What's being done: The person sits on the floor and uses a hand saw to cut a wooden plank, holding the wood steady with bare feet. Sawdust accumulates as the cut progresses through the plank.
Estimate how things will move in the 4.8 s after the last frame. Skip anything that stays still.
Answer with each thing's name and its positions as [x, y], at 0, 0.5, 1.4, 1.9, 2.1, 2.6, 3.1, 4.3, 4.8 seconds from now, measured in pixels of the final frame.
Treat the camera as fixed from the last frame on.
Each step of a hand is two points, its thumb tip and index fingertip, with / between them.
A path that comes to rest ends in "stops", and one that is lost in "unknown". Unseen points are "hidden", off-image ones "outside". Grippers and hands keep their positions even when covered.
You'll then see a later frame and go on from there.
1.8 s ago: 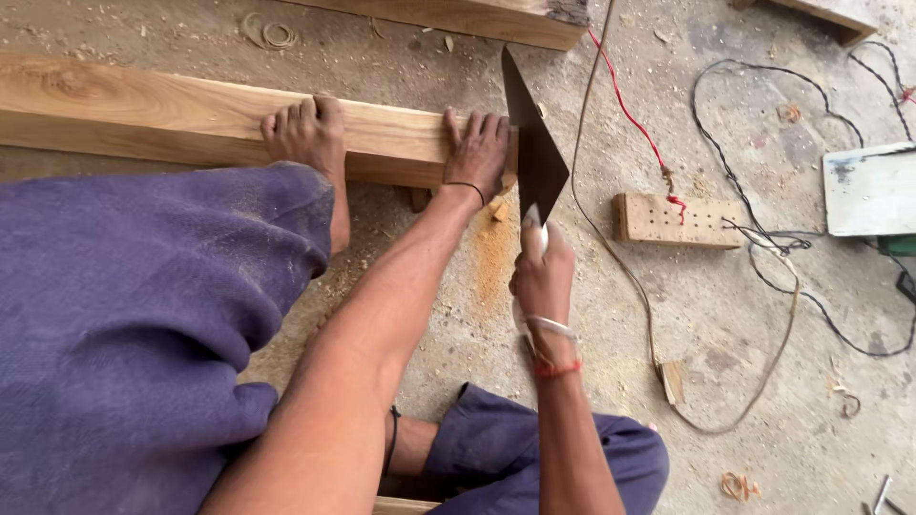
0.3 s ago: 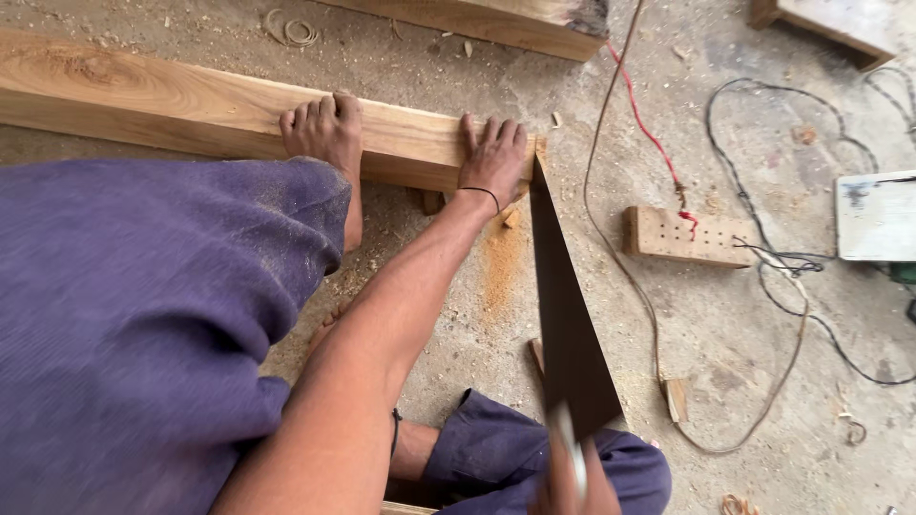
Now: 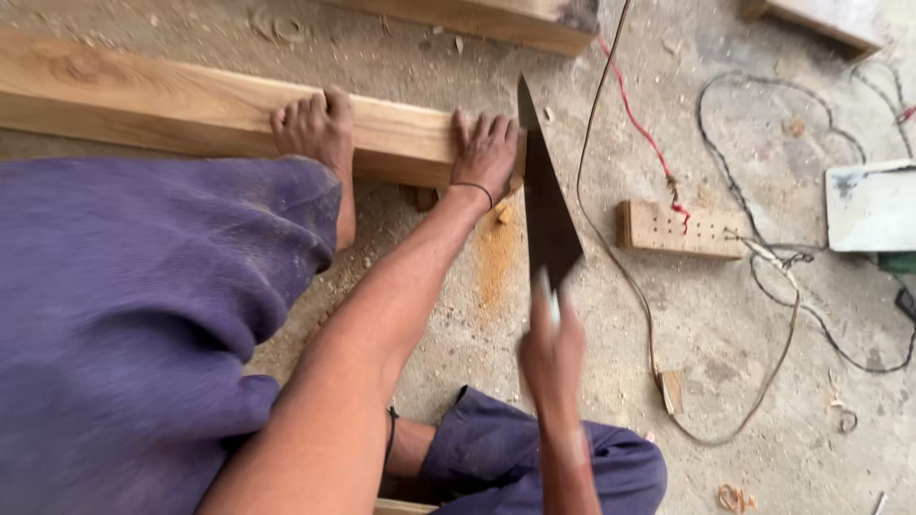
hand saw with dark blade and white handle: [550, 217] [556, 338] [538, 162] [547, 259] [538, 211] [534, 169] [545, 255] [534, 161] [540, 228]
left hand: [490, 155]/[513, 114] [493, 166]/[507, 119] [493, 172]/[507, 119] [488, 156]/[510, 115] [486, 150]/[511, 112] [493, 176]/[503, 126] [485, 159]/[507, 112] stops
right hand: [549, 319]/[541, 256] [548, 423]/[561, 383] [526, 251]/[527, 239] [534, 363]/[541, 317] [528, 311]/[532, 259] [527, 239]/[520, 242] [516, 342]/[527, 307] [522, 221]/[518, 236] [524, 318]/[535, 258]

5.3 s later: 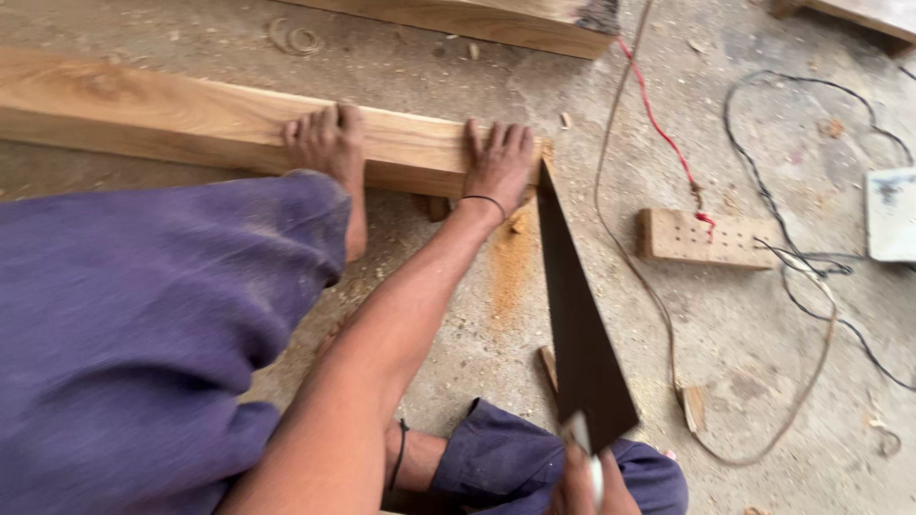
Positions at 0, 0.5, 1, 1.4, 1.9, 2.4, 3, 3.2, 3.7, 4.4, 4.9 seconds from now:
hand saw with dark blade and white handle: [585, 343] [580, 305] [561, 213] [560, 232] [576, 350] [562, 300] [560, 290] [549, 341] [566, 246] [569, 254] [574, 341]
left hand: [509, 171]/[527, 125] [502, 163]/[526, 122] [498, 165]/[527, 120] [493, 167]/[524, 122] [510, 180]/[522, 128] [509, 180]/[523, 126] [516, 187]/[525, 121] [519, 191]/[524, 122] [500, 170]/[527, 121] [504, 170]/[526, 126] [507, 170]/[528, 122]
right hand: [573, 446]/[569, 400] [566, 422]/[571, 376] [548, 290]/[565, 265] [545, 319]/[553, 284] [560, 431]/[564, 393] [547, 400]/[543, 395] [539, 383]/[539, 350] [531, 423]/[523, 412] [548, 328]/[564, 290] [562, 350]/[566, 301] [564, 426]/[573, 392]

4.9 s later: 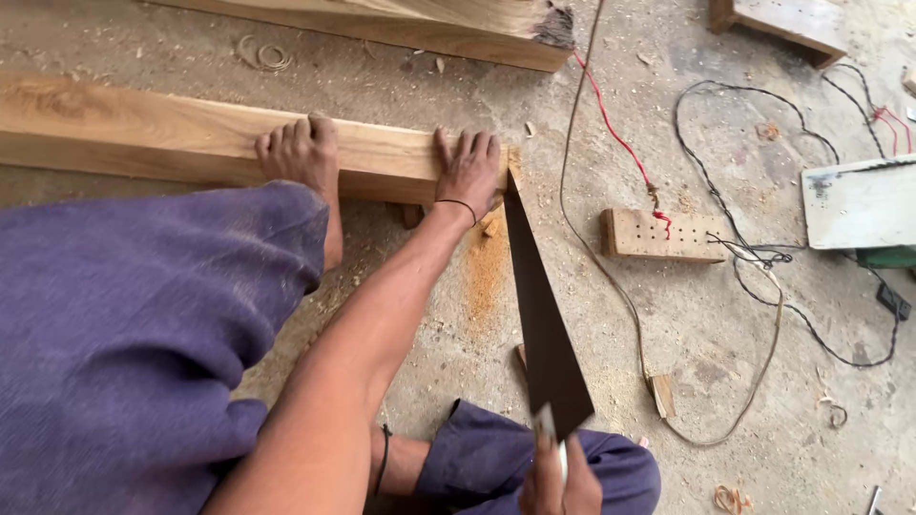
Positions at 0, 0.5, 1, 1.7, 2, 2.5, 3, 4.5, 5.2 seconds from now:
hand saw with dark blade and white handle: [548, 340] [544, 317] [526, 220] [545, 299] [555, 316] [545, 347] [533, 260] [484, 338] [491, 289]
left hand: [476, 180]/[493, 134] [479, 184]/[492, 134] [480, 183]/[495, 129] [480, 180]/[495, 141] [480, 176]/[496, 138] [478, 178]/[494, 139] [478, 180]/[493, 133] [454, 192]/[469, 129] [454, 187]/[471, 127]
right hand: [543, 424]/[550, 390] [533, 413]/[528, 374] [527, 306]/[519, 281] [537, 406]/[531, 359] [542, 407]/[546, 377] [541, 436]/[546, 391] [529, 357]/[524, 309] [478, 413]/[498, 383] [485, 357]/[496, 334]

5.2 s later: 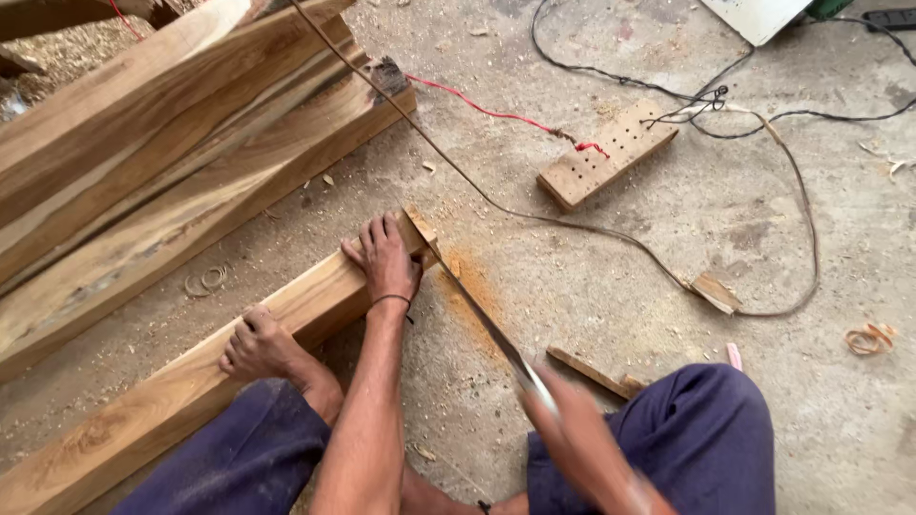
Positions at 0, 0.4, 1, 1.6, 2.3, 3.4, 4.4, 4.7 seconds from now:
hand saw with dark blade and white handle: [491, 329] [506, 340] [521, 317] [508, 293] [540, 324] [453, 253] [548, 323] [441, 235]
left hand: [413, 263]/[386, 212] [425, 263]/[390, 213] [432, 254]/[399, 203] [440, 245]/[404, 198] [446, 243]/[409, 199] [424, 240]/[401, 198] [443, 248]/[408, 203] [421, 238]/[405, 195]
right hand: [525, 393]/[525, 361] [545, 422]/[549, 385] [559, 387]/[559, 366] [554, 368]/[530, 334] [567, 394]/[564, 377] [495, 307]/[492, 298] [611, 406]/[563, 367] [485, 291]/[470, 281]

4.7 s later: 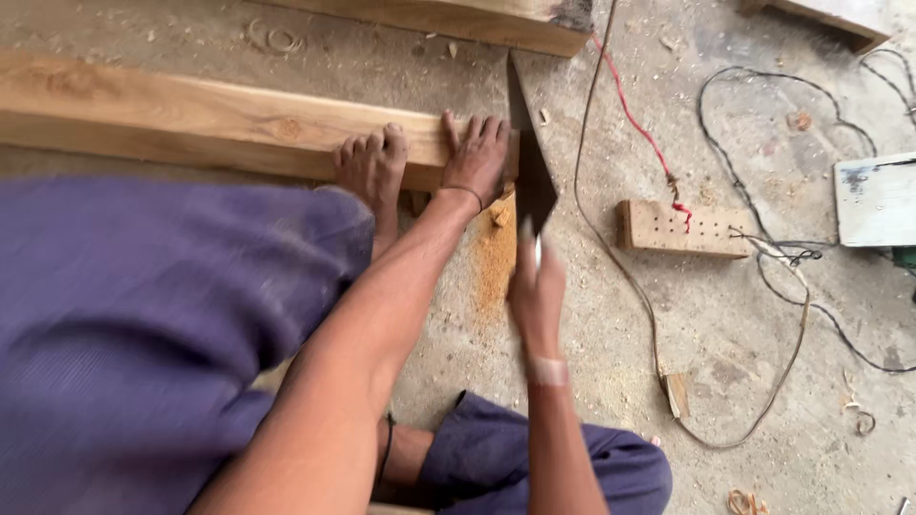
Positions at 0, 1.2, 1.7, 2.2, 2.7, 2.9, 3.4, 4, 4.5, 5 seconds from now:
hand saw with dark blade and white handle: [532, 177] [539, 232] [559, 342] [552, 297] [534, 202] [550, 344] [542, 276] [533, 203] [530, 176] [546, 282]
left hand: [481, 166]/[501, 119] [483, 162]/[504, 119] [504, 189]/[500, 125] [502, 188]/[501, 122] [485, 169]/[505, 113] [499, 191]/[502, 121] [497, 185]/[500, 124] [478, 157]/[504, 115] [480, 160]/[502, 117] [488, 155]/[503, 118]
right hand: [528, 253]/[521, 235] [533, 319]/[535, 270] [539, 398]/[531, 351] [539, 407]/[548, 357] [528, 299]/[528, 253] [539, 448]/[539, 412] [537, 383]/[527, 339] [522, 280]/[522, 252] [524, 249]/[523, 246] [539, 362]/[535, 311]

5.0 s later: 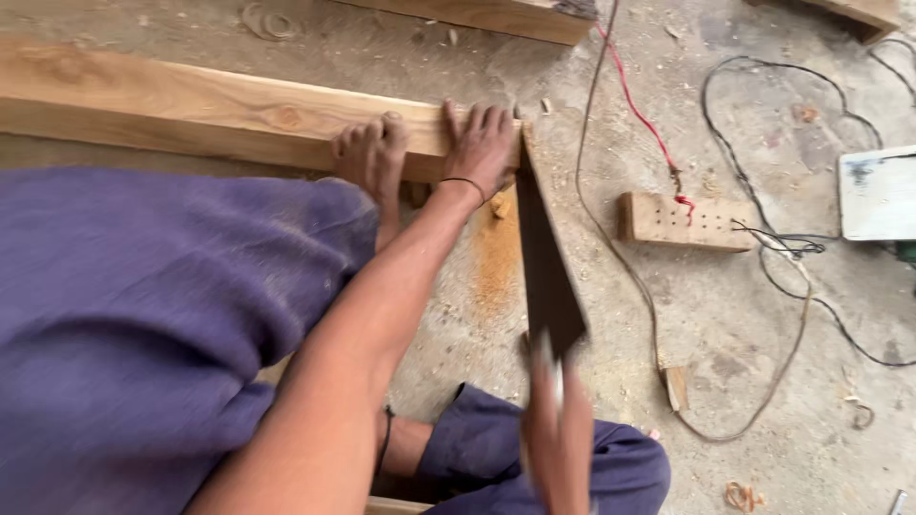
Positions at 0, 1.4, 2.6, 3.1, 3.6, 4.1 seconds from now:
hand saw with dark blade and white handle: [548, 275] [533, 172] [542, 245] [545, 315] [541, 247] [533, 170]
left hand: [489, 145]/[506, 107] [487, 144]/[508, 96] [480, 145]/[506, 102] [499, 183]/[500, 114] [489, 170]/[502, 108] [490, 170]/[499, 123]
right hand: [541, 356]/[537, 304] [525, 247]/[518, 256] [522, 332]/[527, 290] [537, 407]/[540, 396] [531, 339]/[530, 335] [525, 239]/[517, 251]

